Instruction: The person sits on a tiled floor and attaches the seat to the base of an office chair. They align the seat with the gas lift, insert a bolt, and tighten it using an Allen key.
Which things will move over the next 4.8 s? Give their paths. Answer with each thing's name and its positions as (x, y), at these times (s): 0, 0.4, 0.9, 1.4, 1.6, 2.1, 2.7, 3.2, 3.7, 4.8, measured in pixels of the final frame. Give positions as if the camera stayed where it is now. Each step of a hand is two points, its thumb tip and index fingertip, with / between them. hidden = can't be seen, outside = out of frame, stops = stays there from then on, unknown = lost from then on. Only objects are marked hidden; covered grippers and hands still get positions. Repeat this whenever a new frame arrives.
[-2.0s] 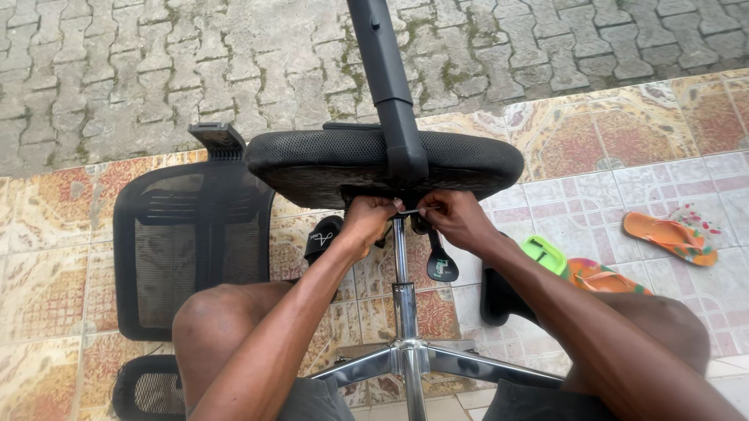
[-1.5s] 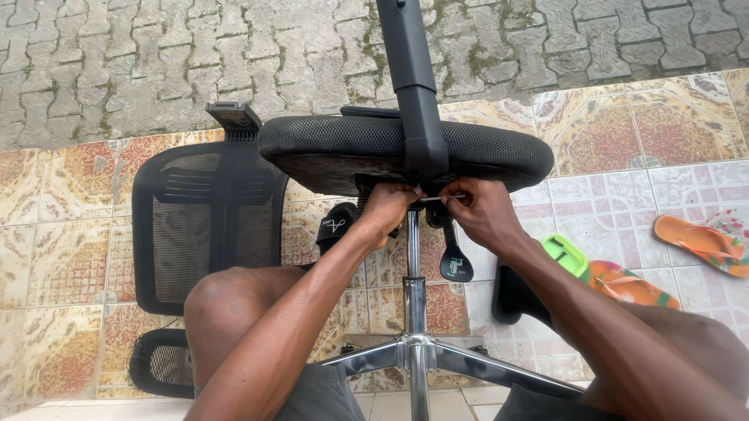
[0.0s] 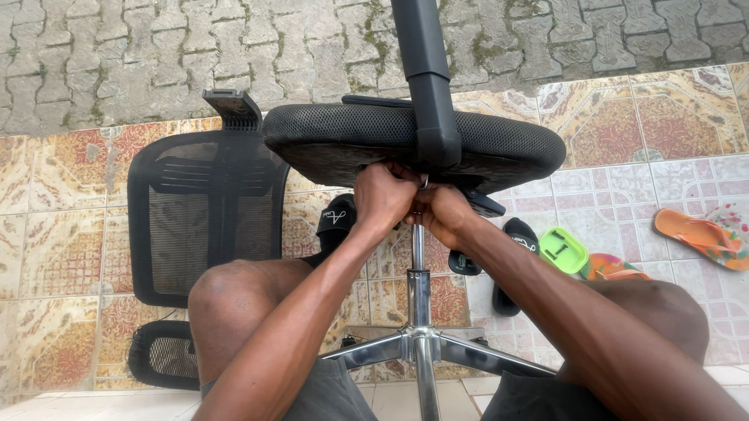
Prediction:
silver L-shaped Allen key: (424, 185) (418, 185) (427, 186) (435, 191) (424, 186) (413, 189) (430, 183) (434, 182) (443, 190) (429, 184)
left hand: (418, 177)/(410, 186) (406, 177)/(412, 195) (440, 179)/(439, 201) (437, 191)/(426, 201) (428, 192)/(423, 202) (405, 176)/(399, 200) (439, 188)/(430, 195) (442, 189)/(428, 194) (433, 189)/(430, 192) (409, 177)/(414, 193)
right hand: (416, 192)/(404, 193) (435, 169)/(427, 194) (456, 187)/(444, 191) (455, 194)/(453, 190) (432, 195)/(427, 191) (417, 177)/(400, 189) (452, 182)/(447, 194) (445, 174)/(450, 181) (458, 190)/(462, 188) (427, 189)/(410, 198)

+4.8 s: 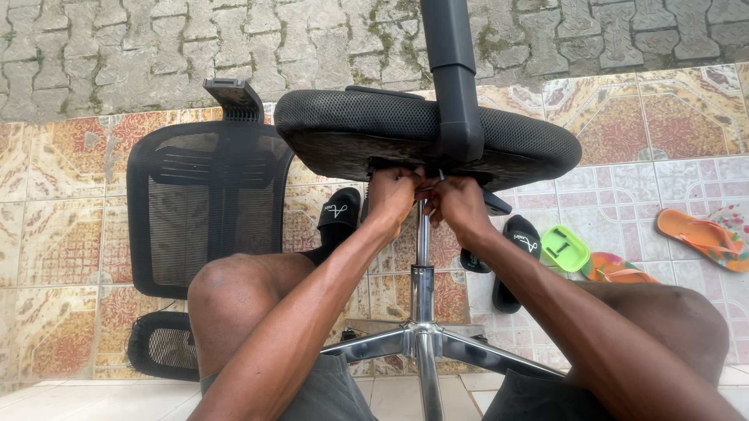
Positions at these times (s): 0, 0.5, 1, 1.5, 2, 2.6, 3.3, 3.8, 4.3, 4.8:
black office chair seat with armrest and chrome base: (427, 137) (433, 137) (432, 137) (427, 135) (415, 145) (419, 146) (422, 156) (420, 149) (421, 140) (428, 138)
silver L-shaped Allen key: (440, 178) (427, 186) (434, 181) (467, 180) (461, 187) (448, 189) (473, 177) (475, 174) (474, 173) (474, 179)
left hand: (421, 170)/(425, 186) (411, 175)/(397, 200) (427, 174)/(419, 198) (440, 184)/(443, 183) (438, 180)/(450, 192) (430, 168)/(443, 176) (432, 123)/(422, 141) (471, 86)/(426, 115) (456, 72)/(436, 77) (474, 80)/(444, 72)
right hand: (438, 183)/(421, 191) (446, 171)/(425, 183) (446, 173)/(436, 179) (462, 181)/(455, 194) (439, 205)/(448, 191) (439, 199)/(439, 181) (456, 177)/(458, 171) (458, 172)/(457, 172) (453, 174)/(456, 173) (452, 176)/(456, 172)

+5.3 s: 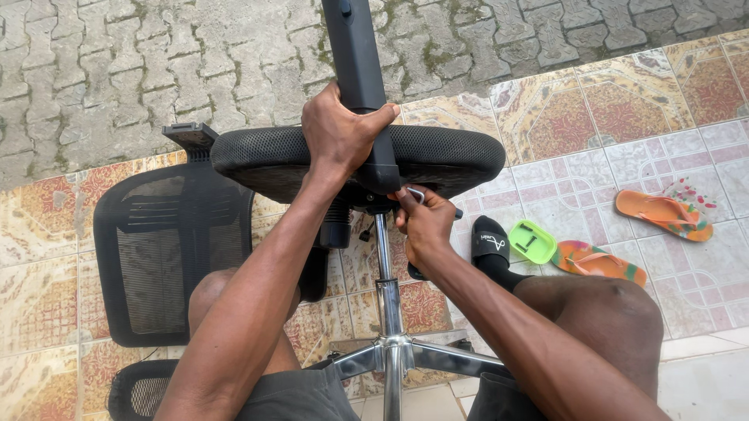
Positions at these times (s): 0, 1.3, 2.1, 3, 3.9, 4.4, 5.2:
black office chair seat with armrest and chrome base: (358, 160) (358, 161) (366, 161) (363, 160) (370, 160) (365, 161) (375, 163)
silver L-shaped Allen key: (415, 193) (414, 196) (419, 196) (415, 195) hidden hidden (386, 189)
left hand: (390, 107)/(366, 101) (393, 106)/(368, 101) (403, 102)/(384, 105) (396, 105)/(378, 107) (359, 151)/(370, 162) (379, 199)/(379, 199) (371, 183)/(374, 177)
right hand: (398, 192)/(398, 188) (398, 187)/(396, 197) (409, 184)/(403, 195) (417, 188)/(407, 194) (403, 194)/(403, 208) (378, 212)/(374, 219) (387, 189)/(380, 196)

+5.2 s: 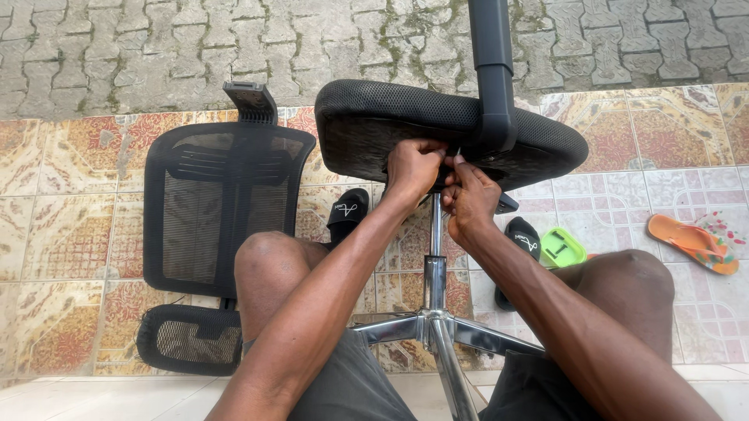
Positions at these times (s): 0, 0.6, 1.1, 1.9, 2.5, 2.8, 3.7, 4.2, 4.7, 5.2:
silver L-shaped Allen key: (456, 158) (464, 170) (469, 172) hidden hidden hidden (488, 187) (475, 191) (475, 180) (485, 179)
left hand: (441, 151)/(442, 148) (452, 156)/(447, 167) (443, 153)/(442, 158) (446, 146)/(465, 113) (453, 151)/(456, 151) (453, 158)/(465, 122) (447, 157)/(452, 145) (441, 158)/(440, 148) stops
right hand: (458, 158)/(449, 164) (453, 161)/(450, 164) (452, 159)/(449, 162) (454, 163)/(448, 165) (461, 157)/(461, 173) (471, 173)/(463, 175) (490, 180)/(483, 173) (478, 172)/(471, 176) (474, 172)/(461, 174) (477, 170)/(462, 172)

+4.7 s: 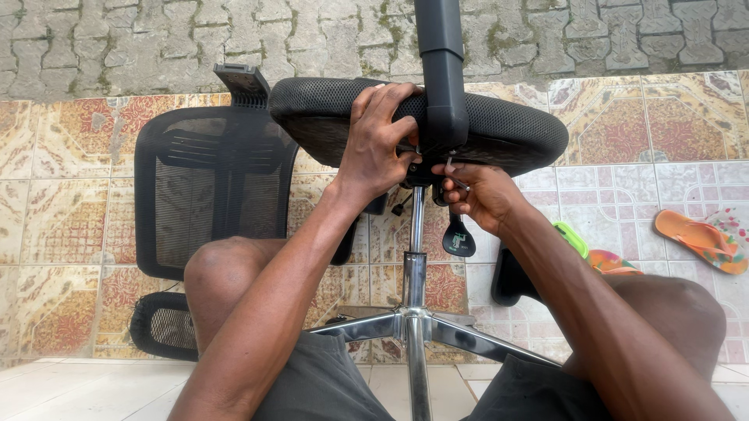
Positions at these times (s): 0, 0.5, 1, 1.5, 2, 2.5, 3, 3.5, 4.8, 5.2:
silver L-shaped Allen key: (453, 177) (465, 175) (467, 170) (454, 172) (452, 170) (438, 174) (447, 164) (477, 170) (441, 167) (462, 163)
right hand: (452, 168)/(438, 170) (456, 165)/(441, 168) (458, 163)/(446, 165) (469, 163)/(444, 168) (454, 177)/(447, 170) (449, 173)/(440, 171) (457, 172)/(453, 160) (465, 157)/(452, 162) (459, 164)/(451, 165) (452, 166)/(450, 165)

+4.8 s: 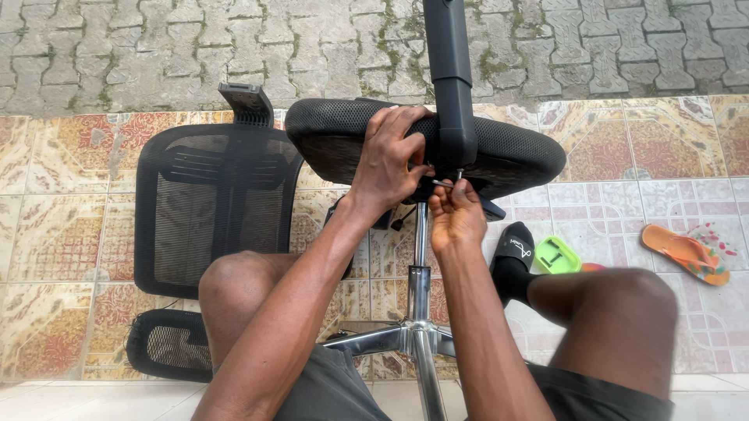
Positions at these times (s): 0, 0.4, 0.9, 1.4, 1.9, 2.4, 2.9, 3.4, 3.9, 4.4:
silver L-shaped Allen key: (446, 182) (468, 179) (444, 185) (455, 184) (449, 183) (456, 186) hidden hidden hidden hidden
left hand: (428, 170)/(418, 161) (421, 170)/(419, 160) (421, 169)/(420, 162) (422, 171)/(419, 162) (420, 169)/(420, 162) (424, 172)/(421, 162) (422, 173)/(420, 164) (426, 188)/(405, 188) (350, 259)/(349, 255) (342, 231)/(338, 223)
right hand: (463, 180)/(455, 181) (459, 182)/(456, 181) (443, 186)/(430, 183) (472, 199)/(480, 175) (441, 204)/(439, 187) (460, 194)/(461, 179) (488, 189)/(486, 182) (482, 228)/(475, 224) (419, 241)/(407, 246) (392, 223)/(394, 224)

